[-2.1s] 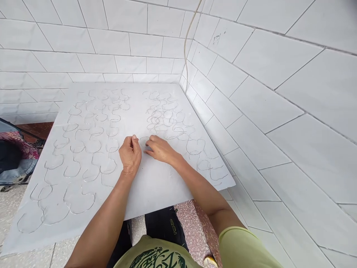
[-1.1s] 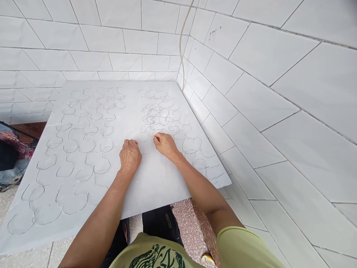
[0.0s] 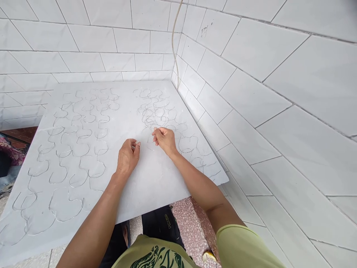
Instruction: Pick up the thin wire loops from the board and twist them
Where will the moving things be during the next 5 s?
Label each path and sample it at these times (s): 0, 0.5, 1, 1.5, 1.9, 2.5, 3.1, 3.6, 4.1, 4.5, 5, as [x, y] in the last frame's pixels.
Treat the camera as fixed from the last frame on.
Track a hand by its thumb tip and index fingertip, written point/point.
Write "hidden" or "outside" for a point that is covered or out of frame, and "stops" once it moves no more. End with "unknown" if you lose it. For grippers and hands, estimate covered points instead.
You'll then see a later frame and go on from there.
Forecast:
thin wire loop: [153, 139] [160, 135] [159, 135] [148, 143] [146, 142] [139, 138] [138, 139] [138, 137] [138, 140] [139, 141] [134, 137]
left hand: [140, 143]/[137, 142] [140, 144]/[138, 145] [140, 143]/[140, 147] [146, 143]/[146, 146] [144, 143]/[144, 148] [135, 141]/[136, 140] [135, 145]/[136, 142] [134, 146]/[138, 142] [136, 147]/[142, 147] [137, 149]/[144, 151] [137, 145]/[142, 147]
right hand: [154, 129]/[155, 138] [162, 122]/[163, 131] [163, 121]/[162, 131] [152, 130]/[152, 138] [153, 128]/[152, 136] [145, 138]/[142, 146] [144, 141]/[142, 144] [144, 141]/[141, 143] [143, 145]/[141, 148] [145, 147]/[142, 150] [144, 143]/[142, 145]

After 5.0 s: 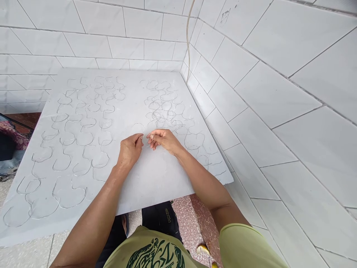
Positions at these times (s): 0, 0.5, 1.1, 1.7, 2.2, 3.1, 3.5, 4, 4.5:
thin wire loop: [139, 130] [139, 130] [151, 135] [149, 132] [145, 133] [152, 142] [149, 142] stops
left hand: [142, 138]/[146, 140] [142, 138]/[146, 138] [150, 144]/[153, 150] [146, 136]/[148, 139] [147, 138]/[146, 129] [150, 139]/[150, 143] [148, 144]/[147, 148] [146, 149]/[144, 151] [143, 146]/[142, 149]
right hand: [149, 136]/[147, 138] [148, 134]/[146, 138] [153, 134]/[154, 140] [156, 131]/[156, 134] [155, 132]/[154, 135] [154, 133]/[151, 131] [154, 135]/[148, 137] [152, 138]/[152, 144] [154, 136]/[151, 137]

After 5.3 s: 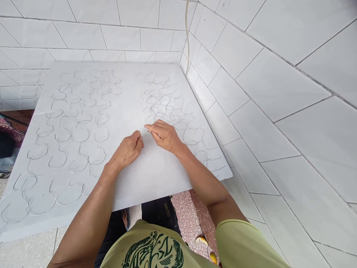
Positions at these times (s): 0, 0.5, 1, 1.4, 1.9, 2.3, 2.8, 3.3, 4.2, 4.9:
thin wire loop: [144, 136] [145, 135] [139, 131] [140, 127] [141, 132] [141, 132] [141, 131] [143, 132] [135, 134] [137, 134]
left hand: [140, 140]/[140, 145] [141, 141]/[141, 146] [137, 133]/[137, 140] [133, 126]/[137, 132] [136, 136]/[140, 137] [135, 131]/[137, 137] [136, 129]/[139, 135] [139, 138]/[142, 144] [131, 128]/[132, 123] [131, 128]/[133, 123]
right hand: [153, 129]/[144, 130] [154, 131]/[146, 133] [144, 139]/[145, 144] [148, 130]/[148, 135] [148, 129]/[145, 132] [148, 129]/[146, 132] [148, 128]/[147, 132] [149, 128]/[146, 131] [141, 137]/[139, 138] [145, 133]/[144, 136]

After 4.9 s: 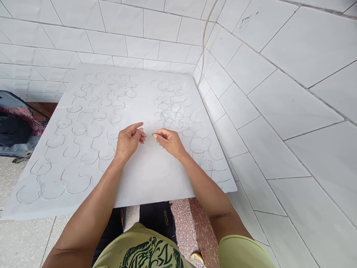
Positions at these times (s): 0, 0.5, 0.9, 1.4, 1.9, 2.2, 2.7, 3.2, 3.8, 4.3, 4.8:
thin wire loop: [149, 135] [146, 135] [145, 132] [151, 124] [138, 112] [128, 110] [127, 112] [131, 105] stops
left hand: [143, 129]/[145, 125] [138, 127]/[138, 123] [138, 127]/[139, 123] [130, 125]/[132, 129] [139, 134]/[139, 138] [143, 136]/[142, 141] [144, 137]/[143, 142] [144, 137]/[143, 142] stops
right hand: [155, 135]/[154, 138] [153, 138]/[151, 142] [152, 140]/[152, 145] [158, 130]/[156, 134] [144, 112]/[144, 115] [133, 108]/[133, 108] [133, 109]/[134, 107] [167, 115]/[163, 118] [166, 132]/[166, 135] [167, 136]/[165, 140] [165, 138]/[166, 142]

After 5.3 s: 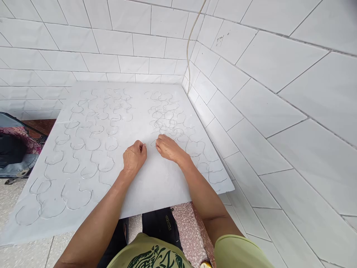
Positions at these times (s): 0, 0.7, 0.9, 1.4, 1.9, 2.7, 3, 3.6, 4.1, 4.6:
thin wire loop: [156, 143] [141, 134] [135, 130] [139, 131] [141, 131] [140, 131] [140, 131] [150, 135] [153, 140] [152, 140]
left hand: [144, 146]/[143, 151] [138, 138]/[140, 142] [135, 137]/[138, 141] [140, 139]/[142, 140] [142, 140]/[143, 139] [141, 140]/[142, 140] [140, 139]/[142, 140] [147, 141]/[149, 141] [150, 147]/[153, 146] [148, 143]/[149, 144]
right hand: [160, 145]/[160, 151] [153, 139]/[152, 140] [154, 135]/[155, 146] [149, 138]/[146, 142] [149, 138]/[148, 145] [148, 140]/[147, 146] [150, 138]/[150, 140] [158, 131]/[155, 133] [159, 136]/[153, 135] [160, 136]/[157, 135]

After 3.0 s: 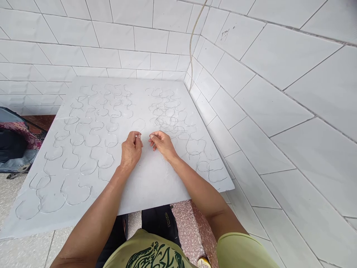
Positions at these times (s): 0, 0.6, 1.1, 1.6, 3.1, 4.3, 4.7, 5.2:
thin wire loop: [141, 127] [150, 132] [153, 137] [152, 138] [151, 137] [144, 140] [149, 137] [149, 137]
left hand: [140, 136]/[142, 137] [147, 138]/[149, 138] [150, 144]/[153, 143] [148, 140]/[149, 142] [152, 139]/[150, 138] [142, 140]/[143, 137] [149, 138]/[151, 139] [136, 129]/[145, 136]
right hand: [151, 135]/[150, 137] [159, 128]/[155, 130] [159, 134]/[153, 132] [160, 133]/[157, 132] [157, 131]/[152, 131] [149, 138]/[145, 143] [153, 134]/[150, 125] [154, 136]/[147, 137]

